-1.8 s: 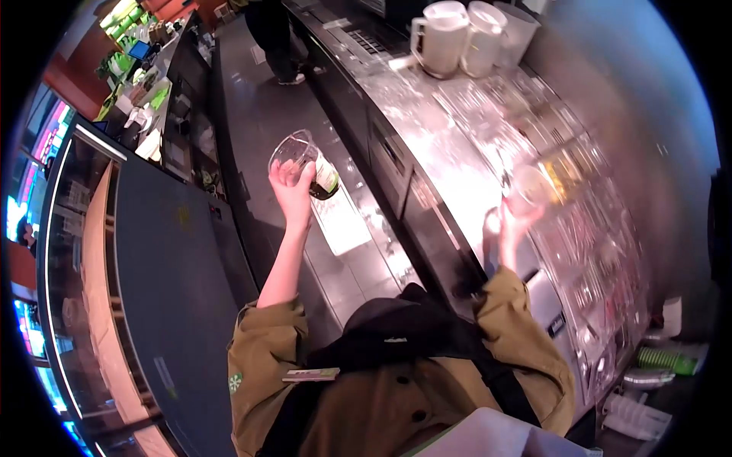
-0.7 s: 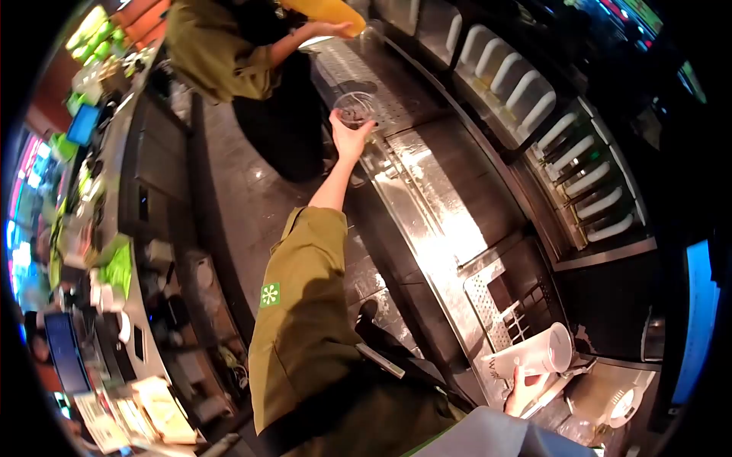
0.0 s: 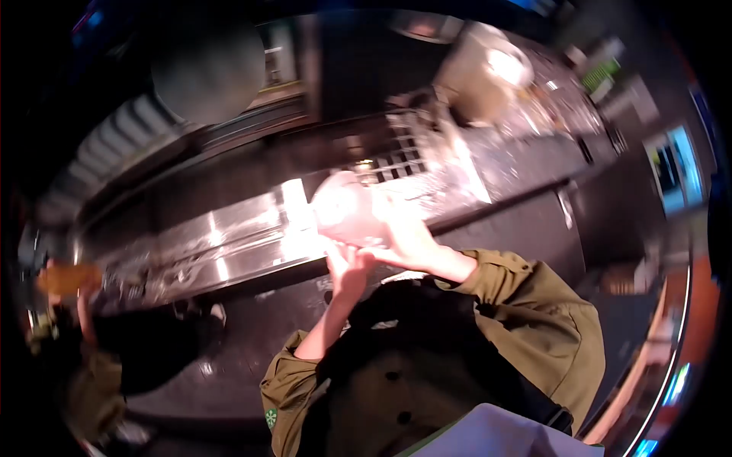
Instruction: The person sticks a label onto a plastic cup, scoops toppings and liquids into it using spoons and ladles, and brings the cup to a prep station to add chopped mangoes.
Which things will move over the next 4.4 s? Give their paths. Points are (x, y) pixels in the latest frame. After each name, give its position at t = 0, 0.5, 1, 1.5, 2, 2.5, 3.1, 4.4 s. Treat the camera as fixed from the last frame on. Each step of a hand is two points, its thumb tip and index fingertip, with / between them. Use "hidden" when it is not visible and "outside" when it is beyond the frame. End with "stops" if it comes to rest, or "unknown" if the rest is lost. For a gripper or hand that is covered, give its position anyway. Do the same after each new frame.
tall frosted plastic cup: (352, 213) (527, 188) (542, 132) (540, 108) (540, 112) (534, 89) (543, 83) (534, 85)
clear square container lid: hidden hidden (522, 86) (514, 84) (514, 89) (537, 87) stops
left hand: (370, 248)/(322, 216) (514, 161)/(510, 162) (530, 115)/(523, 121) (531, 93)/(515, 100) (532, 100)/(518, 107) (533, 98)/(526, 75) (543, 96)/(533, 75) (535, 101)/(526, 79)
right hand: (369, 253)/(376, 192) (560, 181)/(557, 175) (539, 102)/(538, 98) (522, 90)/(521, 88) (528, 92)/(526, 93) (538, 88)/(535, 90) (540, 87)/(537, 86) (533, 87)/(533, 86)

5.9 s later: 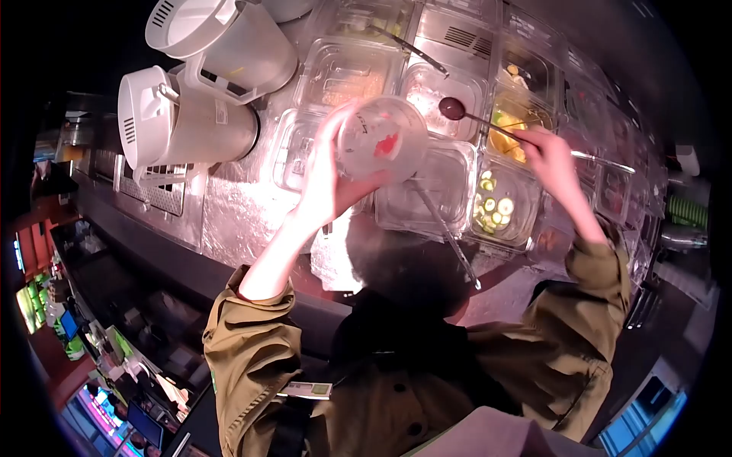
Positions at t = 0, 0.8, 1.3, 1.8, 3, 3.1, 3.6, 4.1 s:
tall frosted plastic cup: (379, 142) (305, 248) (394, 302) (394, 302) (394, 302) (393, 299) (409, 277) (317, 272)
long spoon with small dark bowl: (492, 126) (448, 107) (452, 114) stops
clear square container lid: (518, 130) (450, 109) (448, 100) stops
long steel ladle: (440, 223) (440, 223) (444, 200) (461, 212) (516, 227) (533, 246) (470, 335) (473, 194)
clear square container lid: (428, 189) (428, 189) (428, 189) (420, 184) (315, 174) stops
left hand: (381, 172)/(354, 109) (336, 276)/(274, 216) (386, 315)/(367, 258) (386, 147)/(389, 126) (380, 327)/(342, 256) (406, 328)/(359, 261) (419, 303)/(398, 258) (353, 313)/(290, 239)
right hand: (527, 145)/(515, 132) (459, 123)/(470, 118) (486, 238)/(474, 223) (477, 240)/(468, 224) (565, 251)/(544, 241) (583, 276)/(562, 260) (494, 390)/(496, 375) (505, 197)/(487, 197)

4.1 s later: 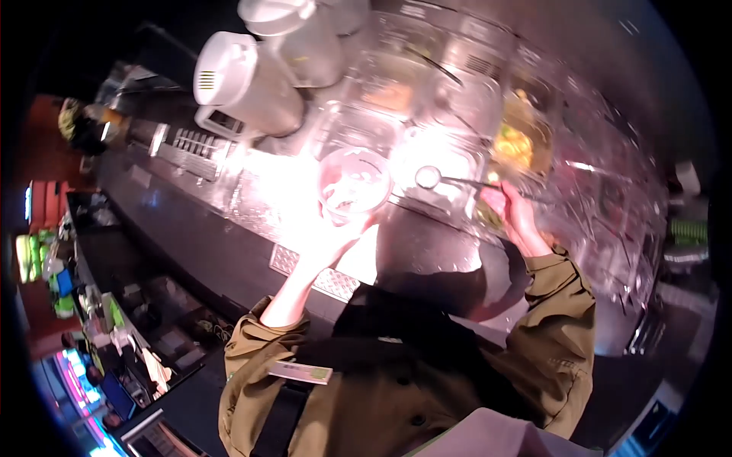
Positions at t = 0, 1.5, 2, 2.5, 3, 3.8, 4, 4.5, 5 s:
tall frosted plastic cup: (352, 185) (310, 62) (315, 87) (305, 88) (301, 78) (302, 83) (302, 59) (297, 30) (298, 25)
long steel ladle: (480, 184) (457, 170) stops
perforated steel ladle: hidden hidden (334, 57) (317, 46) (289, 13) (297, 36) (290, 19) outside outside
left hand: (376, 224)/(333, 165) (321, 90)/(293, 45) (320, 116)/(302, 70) (313, 121)/(296, 66) (309, 103)/(294, 63) (307, 109)/(295, 66) (307, 83)/(298, 47) (318, 39)/(280, 28) (319, 28)/(281, 25)
right hand: (507, 182)/(492, 184) (310, 32)/(317, 20) (353, 57)/(358, 57) (326, 48)/(331, 38) outside (315, 17)/(317, 22) outside outside outside

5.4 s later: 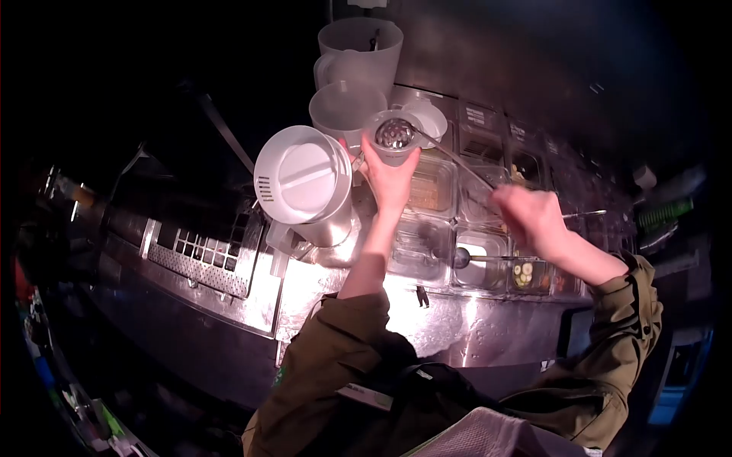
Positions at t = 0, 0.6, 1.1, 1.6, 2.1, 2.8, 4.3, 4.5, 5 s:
tall frosted plastic cup: (391, 139) (390, 283) (166, 420) (75, 350) (47, 305) (31, 243) (43, 157) (48, 142) (69, 99)
left hand: (417, 152)/(364, 131) (416, 302)/(362, 272) (180, 424)/(156, 419) (78, 350)/(72, 352) (47, 301)/(46, 308) (32, 241)/(30, 245) (43, 159)/(43, 155) (48, 144)/(49, 140) (68, 102)/(70, 97)
right hand: (509, 213)/(501, 201) (368, 97)/(375, 92) (189, 414)/(165, 412) (76, 247)/(75, 239) (86, 275)/(87, 273) (53, 235)/(54, 234) (59, 175)/(60, 175) (65, 155)/(67, 155) (86, 121)/(86, 122)

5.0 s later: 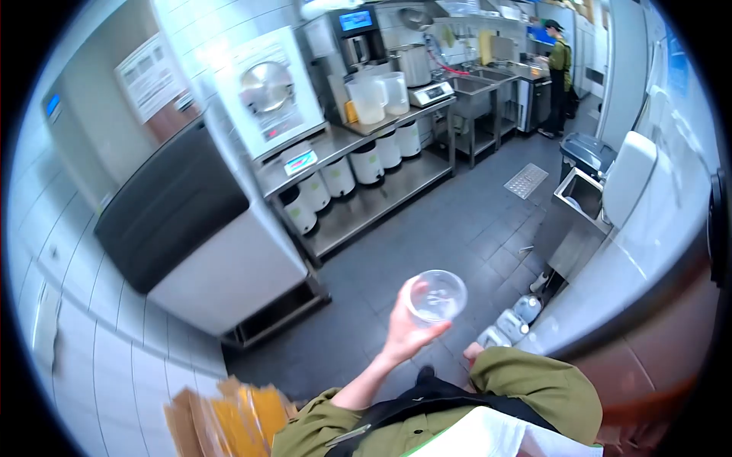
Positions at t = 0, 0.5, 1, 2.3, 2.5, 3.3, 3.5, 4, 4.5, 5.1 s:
tall frosted plastic cup: (435, 299) (451, 111) (514, 78) (582, 70) (583, 70) (555, 60) (554, 63) (554, 63) (548, 61) (547, 61)
clear tub with mango residue: hidden hidden (510, 78) (510, 78) (510, 78) (546, 63) (542, 64) stops
left hand: (450, 324)/(422, 279) (456, 111)/(445, 101) (516, 80)/(511, 75) (583, 71)/(580, 68) (584, 70)/(580, 67) (557, 60)/(553, 58) (555, 63)/(553, 61) (556, 63)/(553, 61) (550, 61)/(545, 60) (559, 48)/(557, 47)
right hand: (463, 357)/(465, 358) (477, 199)/(477, 203) (536, 163)/(534, 166) (587, 83)/(587, 84) (588, 83)/(587, 84) (551, 66)/(548, 66) (547, 66)/(543, 65) (543, 63)/(541, 65) (549, 63)/(547, 63) (555, 52)/(554, 51)

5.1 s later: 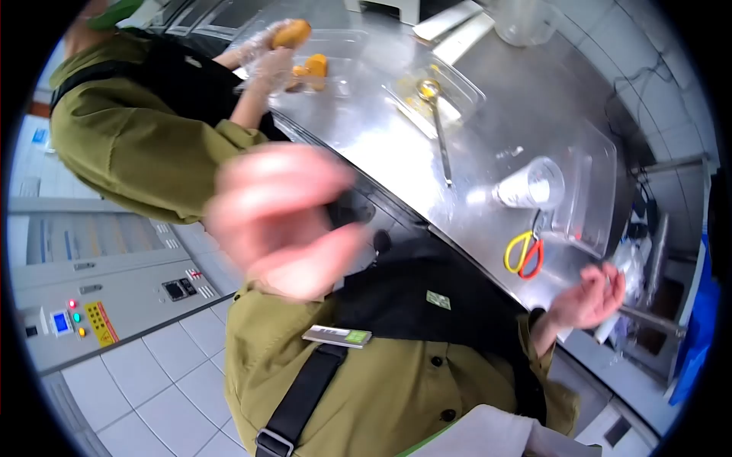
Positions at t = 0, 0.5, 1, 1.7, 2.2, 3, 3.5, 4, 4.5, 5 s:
steel ladle with mango residue: (439, 130) (439, 130) (439, 130) (439, 130) (439, 130) (402, 93) (450, 97) (480, 166) (489, 165) (487, 159)
right hand: (600, 282)/(621, 273) (527, 245)/(529, 228) (466, 206)/(462, 188) (484, 207)/(487, 188) (461, 197)/(470, 179) (410, 104)/(420, 95) (481, 121)/(474, 113) (517, 217)/(508, 195) (533, 229)/(521, 204) (533, 227)/(522, 201)

